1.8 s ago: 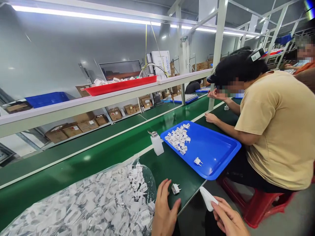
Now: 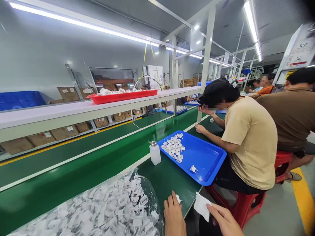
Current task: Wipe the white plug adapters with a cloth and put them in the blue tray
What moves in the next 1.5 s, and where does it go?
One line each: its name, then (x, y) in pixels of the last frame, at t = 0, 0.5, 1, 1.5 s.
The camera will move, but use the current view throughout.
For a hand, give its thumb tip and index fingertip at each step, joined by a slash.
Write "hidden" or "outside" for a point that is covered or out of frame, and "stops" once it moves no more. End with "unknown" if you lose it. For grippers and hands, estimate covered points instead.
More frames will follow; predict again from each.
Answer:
white folded cloth: (202, 206) (215, 208) (224, 208) (225, 203)
white plug adapter: (178, 199) (208, 204) (212, 207) (200, 198)
left hand: (173, 207)/(173, 193) (209, 212)/(204, 198) (211, 212)/(211, 205) (198, 195)/(199, 208)
right hand: (205, 203)/(201, 210) (226, 213)/(214, 212) (233, 216)/(217, 217) (230, 211)/(220, 214)

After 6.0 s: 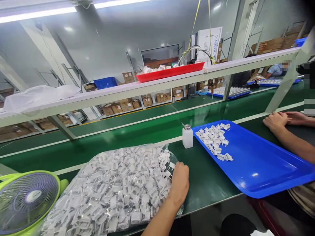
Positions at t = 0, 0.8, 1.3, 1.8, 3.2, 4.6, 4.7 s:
white folded cloth: hidden hidden (231, 196) (229, 193) (242, 205) (219, 194) (222, 196)
white plug adapter: hidden (198, 174) (207, 178) (216, 179) hidden hidden hidden
left hand: (181, 175)/(188, 176) (215, 196)/(211, 179) (206, 185)/(207, 176) (208, 185)/(216, 180) (209, 186)/(219, 189) (212, 190)/(217, 187) (214, 192)/(216, 185)

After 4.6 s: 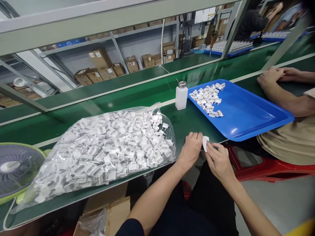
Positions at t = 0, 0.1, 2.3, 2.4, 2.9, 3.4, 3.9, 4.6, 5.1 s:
white folded cloth: (205, 142) (208, 144) (273, 157) (275, 153) (275, 153) (267, 151) (260, 151) (257, 147) (264, 149)
white plug adapter: hidden hidden (257, 141) (261, 144) (284, 152) (276, 152) (269, 156) (259, 148) (260, 147)
left hand: (200, 140)/(204, 137) (202, 141)/(204, 136) (249, 141)/(254, 153) (251, 143)/(255, 154) (269, 150)/(266, 167) (262, 148)/(255, 160) (256, 150)/(256, 161) (245, 143)/(248, 155) (242, 142)/(251, 153)
right hand: (206, 151)/(201, 145) (209, 154)/(205, 149) (265, 166)/(263, 159) (264, 166)/(264, 155) (277, 167)/(259, 161) (276, 158)/(258, 164) (262, 167)/(248, 158) (262, 161)/(245, 158) (266, 161)/(249, 160)

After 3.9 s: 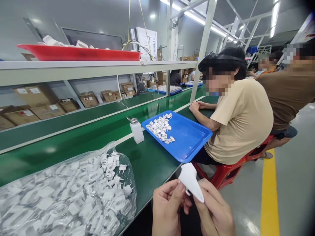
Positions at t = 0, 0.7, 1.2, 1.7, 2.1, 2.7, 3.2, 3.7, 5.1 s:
white folded cloth: (191, 180) (189, 177) (193, 178) (188, 177) (199, 168) (191, 176) (198, 187) (208, 178) (210, 188)
white plug adapter: (188, 190) (182, 183) (181, 182) (181, 178) (183, 178) (182, 179) (189, 186) (196, 190) (180, 147)
left hand: (186, 182)/(192, 191) (179, 177)/(187, 187) (178, 176)/(188, 184) (180, 176)/(187, 180) (179, 175)/(187, 179) (178, 177)/(186, 182) (184, 182)/(194, 189) (198, 197)/(190, 183) (188, 165)/(198, 164)
right hand: (196, 197)/(184, 193) (195, 190)/(185, 191) (196, 189)/(187, 192) (191, 193)/(183, 190) (203, 178)/(197, 182) (195, 191)/(185, 187) (203, 201)/(194, 194) (212, 194)/(200, 188) (212, 184)/(205, 181)

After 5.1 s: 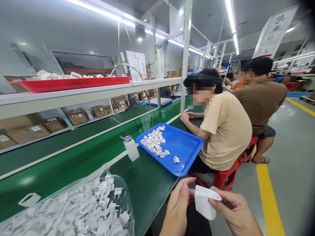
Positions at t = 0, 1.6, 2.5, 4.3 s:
white folded cloth: (206, 202) (175, 204) (176, 191) (168, 151)
small plastic dispenser bottle with metal cap: (131, 149) (131, 149) hidden (149, 138)
left hand: (183, 181)/(193, 178) (168, 190)/(166, 182) unknown
right hand: (207, 197)/(202, 196) (191, 190)/(192, 181) (178, 182)/(172, 181) (173, 143)/(169, 142)

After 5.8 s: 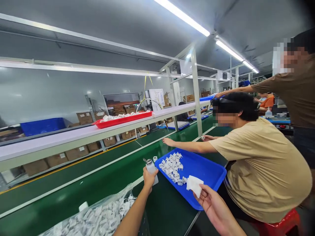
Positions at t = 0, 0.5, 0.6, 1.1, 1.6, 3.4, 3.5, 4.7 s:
white folded cloth: (194, 185) outside outside outside (190, 222) hidden hidden outside
white plug adapter: hidden (139, 220) (139, 217) (153, 228) (167, 226) (169, 228) (168, 230) outside
left hand: (156, 166)/(153, 164) (146, 198)/(145, 193) (144, 209)/(144, 204) (151, 225)/(152, 234) outside/(161, 214) (174, 234)/(169, 235) (174, 235)/outside outside
right hand: (198, 184)/(198, 182) outside unknown

